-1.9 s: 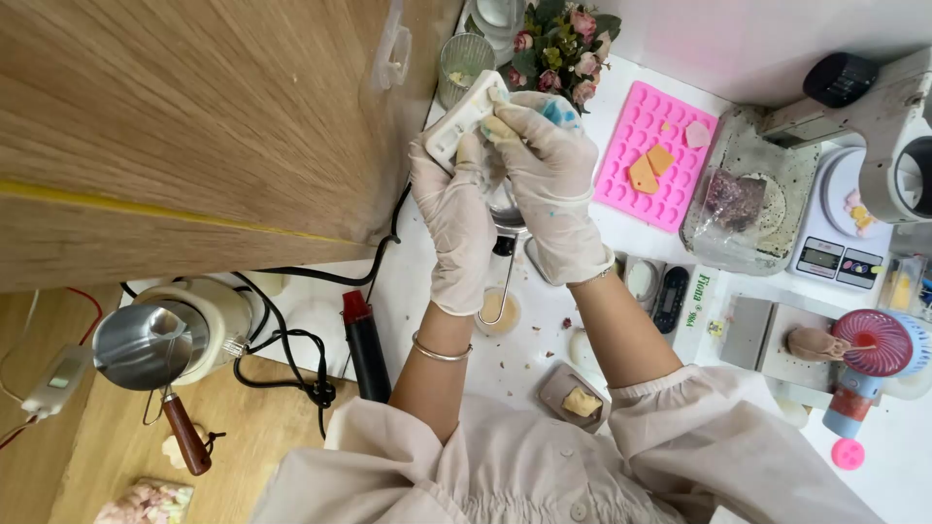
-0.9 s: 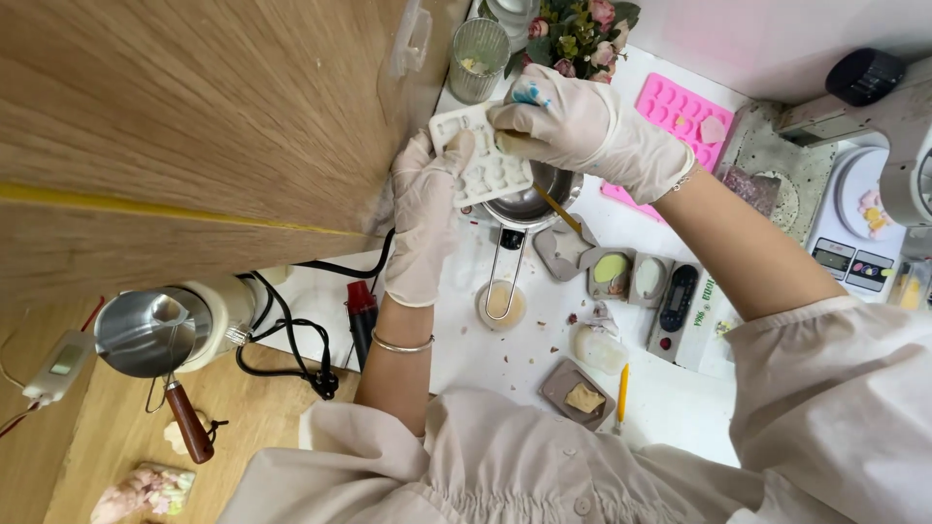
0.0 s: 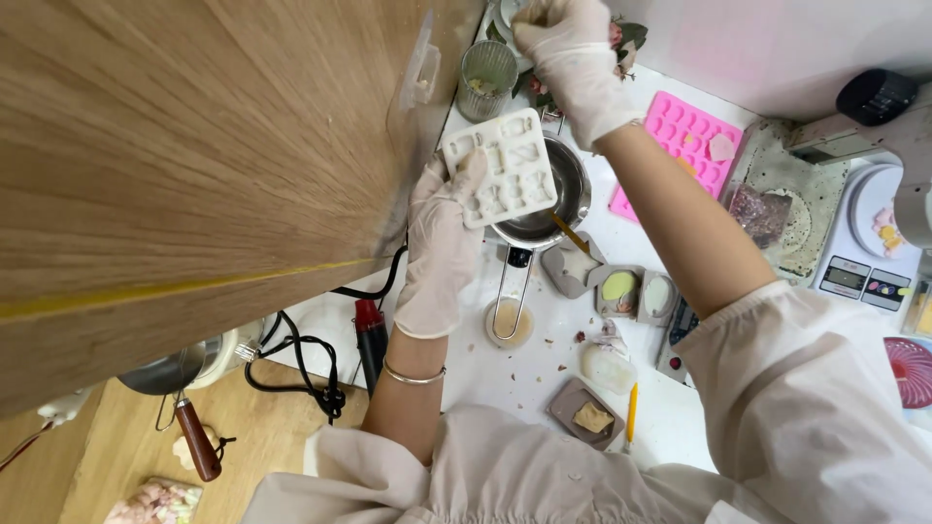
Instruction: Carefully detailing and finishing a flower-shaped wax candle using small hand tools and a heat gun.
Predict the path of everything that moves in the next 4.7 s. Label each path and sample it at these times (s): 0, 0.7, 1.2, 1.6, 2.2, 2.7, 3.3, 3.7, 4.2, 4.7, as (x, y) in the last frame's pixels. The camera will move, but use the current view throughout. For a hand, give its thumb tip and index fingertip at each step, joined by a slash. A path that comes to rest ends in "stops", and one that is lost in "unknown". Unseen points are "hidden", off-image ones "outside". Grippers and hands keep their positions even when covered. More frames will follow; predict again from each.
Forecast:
white multi-cavity silicone mold: (499, 167) (509, 171) (497, 155) (483, 144) (487, 150) (498, 179) (493, 197) (487, 191) (488, 199) (486, 210)
left hand: (475, 158)/(475, 143) (455, 140)/(486, 139) (490, 156)/(475, 134) (479, 149)/(464, 125) (461, 149)/(457, 136) (495, 183)/(476, 156) (502, 199)/(489, 166) (502, 195)/(487, 151) (479, 206)/(468, 178) (456, 195)/(467, 181)
right hand: (512, 13)/(514, 20) (506, 124)/(505, 113) (505, 64)/(507, 39) (502, 138)/(506, 120) (537, 94)/(537, 108) (539, 93)/(532, 72) (503, 181)/(509, 167) (508, 160)/(514, 155) (508, 101)/(508, 78) (513, 184)/(508, 172)

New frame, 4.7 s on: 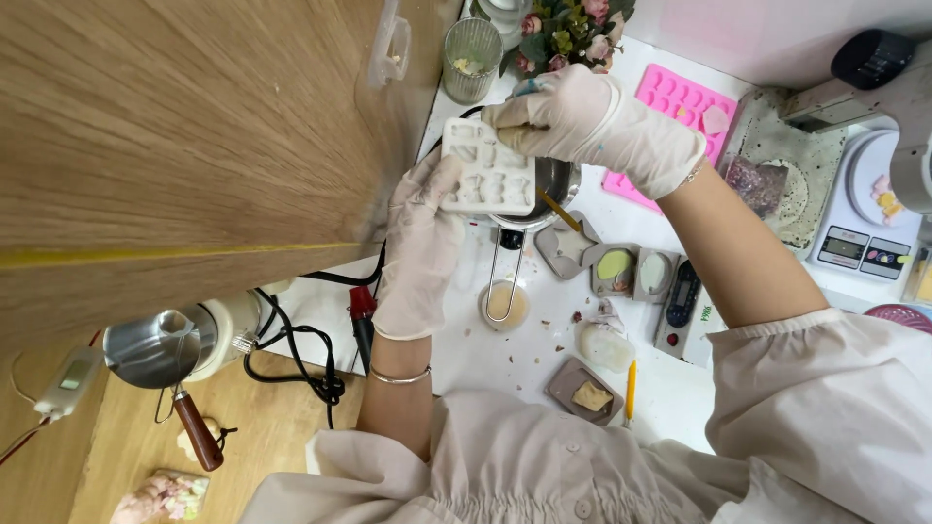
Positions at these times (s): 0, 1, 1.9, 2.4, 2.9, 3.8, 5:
white multi-cavity silicone mold: (488, 167) (428, 327) (556, 327) (537, 306) (537, 306) hidden hidden
left hand: (447, 162)/(458, 144) (420, 304)/(430, 280) (460, 349)/(444, 314) (481, 340)/(450, 311) (606, 352)/(603, 323) (730, 308)/(753, 305) outside
right hand: (507, 142)/(501, 129) (582, 29)/(572, 33) (593, 340)/(590, 332) (593, 330)/(602, 317) (661, 373)/(660, 363) (721, 401)/(721, 414) outside

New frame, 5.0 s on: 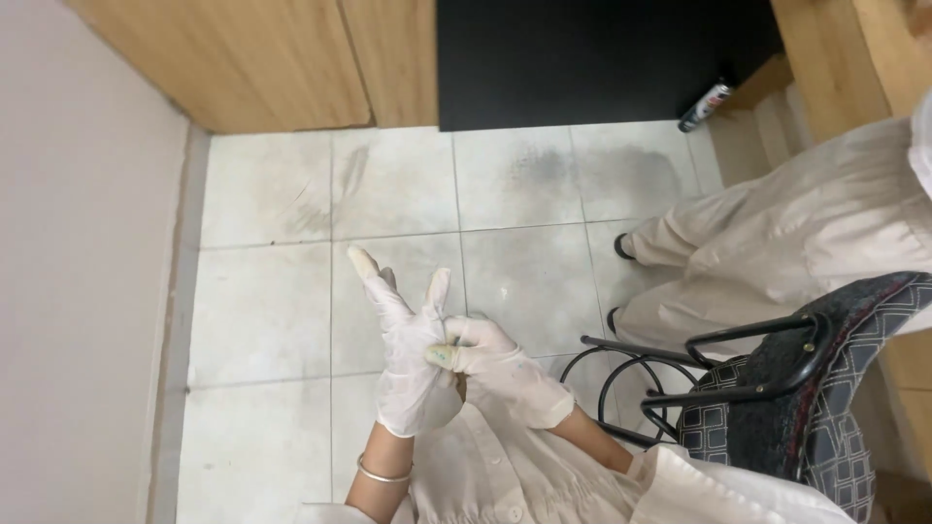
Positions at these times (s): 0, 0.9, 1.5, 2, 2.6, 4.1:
white paper tissue: hidden hidden hidden hidden outside (333, 120)
left hand: (442, 285)/(356, 247) outside outside outside outside (346, 173)/(360, 178)
right hand: (429, 352)/(429, 358) (643, 68)/(630, 74) outside outside outside (372, 31)/(330, 51)

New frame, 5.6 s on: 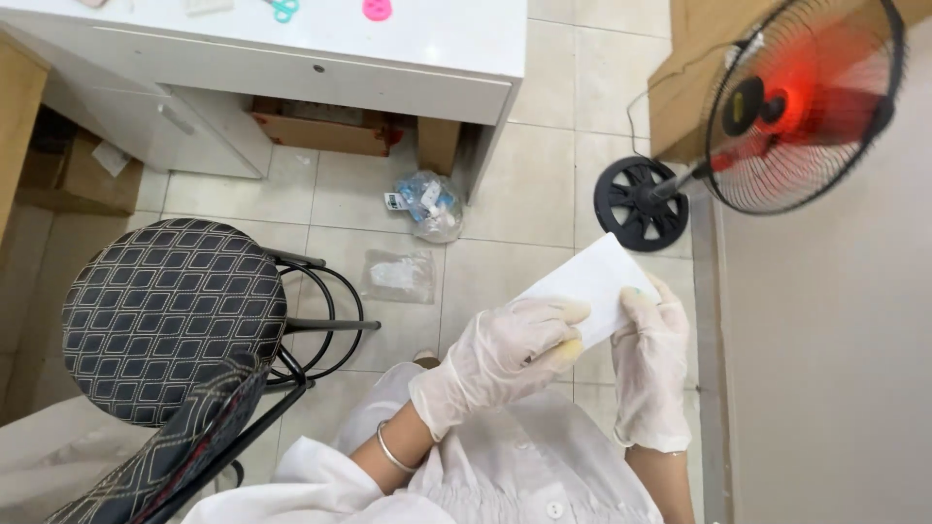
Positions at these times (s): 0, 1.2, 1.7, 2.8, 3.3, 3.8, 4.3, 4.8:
white paper tissue: (590, 288) outside outside outside outside outside outside outside
left hand: (566, 353)/(564, 345) outside outside outside outside outside outside outside
right hand: (633, 289)/(627, 266) outside outside outside outside outside outside outside

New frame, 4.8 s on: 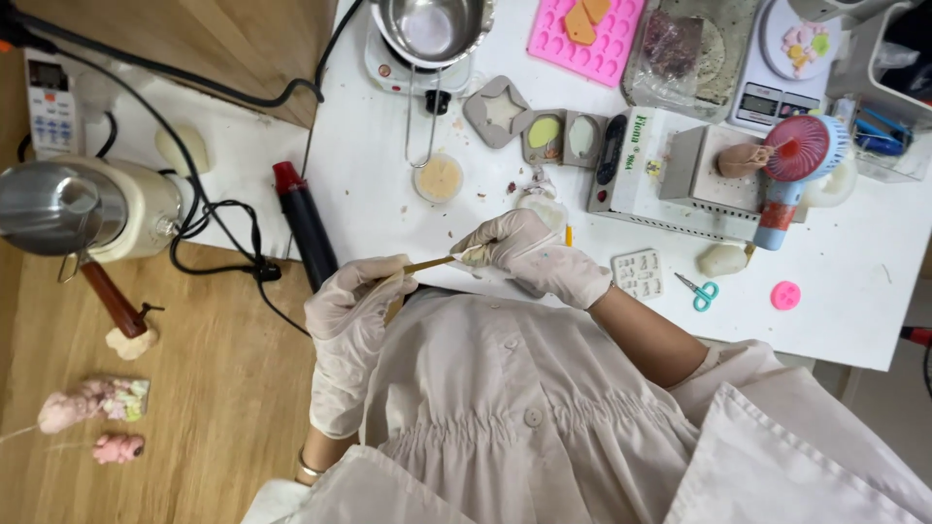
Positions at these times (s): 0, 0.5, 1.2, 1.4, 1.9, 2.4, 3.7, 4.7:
long gold stirring spoon: (428, 263) (458, 259) (534, 224) (542, 220) (491, 206) (512, 318) stops
white paper tissue: (472, 256) (455, 219) (508, 178) (518, 181) (578, 161) (581, 172) hidden (607, 246)
black heat gun with red nozzle: (306, 229) (306, 229) (306, 229) (306, 229) (306, 229) (351, 194) (502, 378) (492, 375)
left hand: (402, 280)/(399, 264) (419, 304)/(411, 282) (515, 253)/(508, 262) (511, 247)/(508, 272) (484, 227)/(464, 231) (403, 223)/(338, 223) (388, 312)/(419, 248) (320, 161)/(268, 133)
right hand: (464, 260)/(460, 250) (452, 220)/(448, 215) (518, 180)/(511, 180) (523, 166)/(519, 175) (593, 146)/(582, 151) (594, 159)/(588, 160) (523, 251)/(513, 225) (543, 293)/(514, 266)

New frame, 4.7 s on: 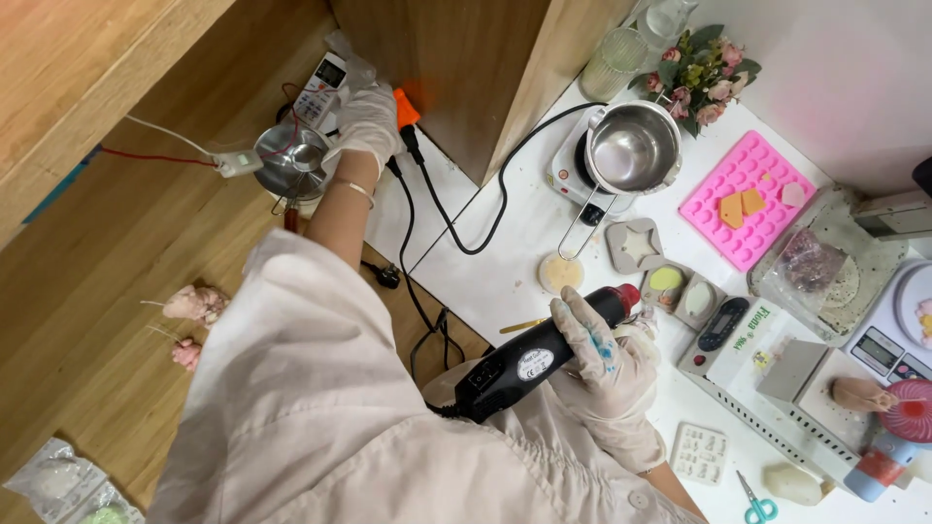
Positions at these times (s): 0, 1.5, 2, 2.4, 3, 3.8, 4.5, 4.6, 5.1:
white paper tissue: (636, 329) (647, 385) (653, 365) hidden hidden (749, 384) (664, 416) (649, 408) (620, 416)
black heat gun with red nozzle: (539, 354) (518, 401) (529, 412) (520, 443) (632, 400) (728, 362) (725, 378) (725, 376) (735, 379)
left hand: (402, 154)/(376, 109) (418, 66)/(391, 32) (405, 52)/outside (349, 20)/outside (563, 372)/(525, 243) (697, 240)/(649, 189) (680, 219)/(643, 170) (681, 217)/(643, 170) (687, 214)/(649, 172)
right hand: (554, 346)/(556, 303) (544, 384)/(548, 335) (563, 386)/(565, 332) (559, 371)/(576, 323) (610, 271)/(684, 217) (785, 358)/(779, 355) (692, 394)/(675, 397) (671, 389)/(658, 396) (629, 396)/(614, 400)

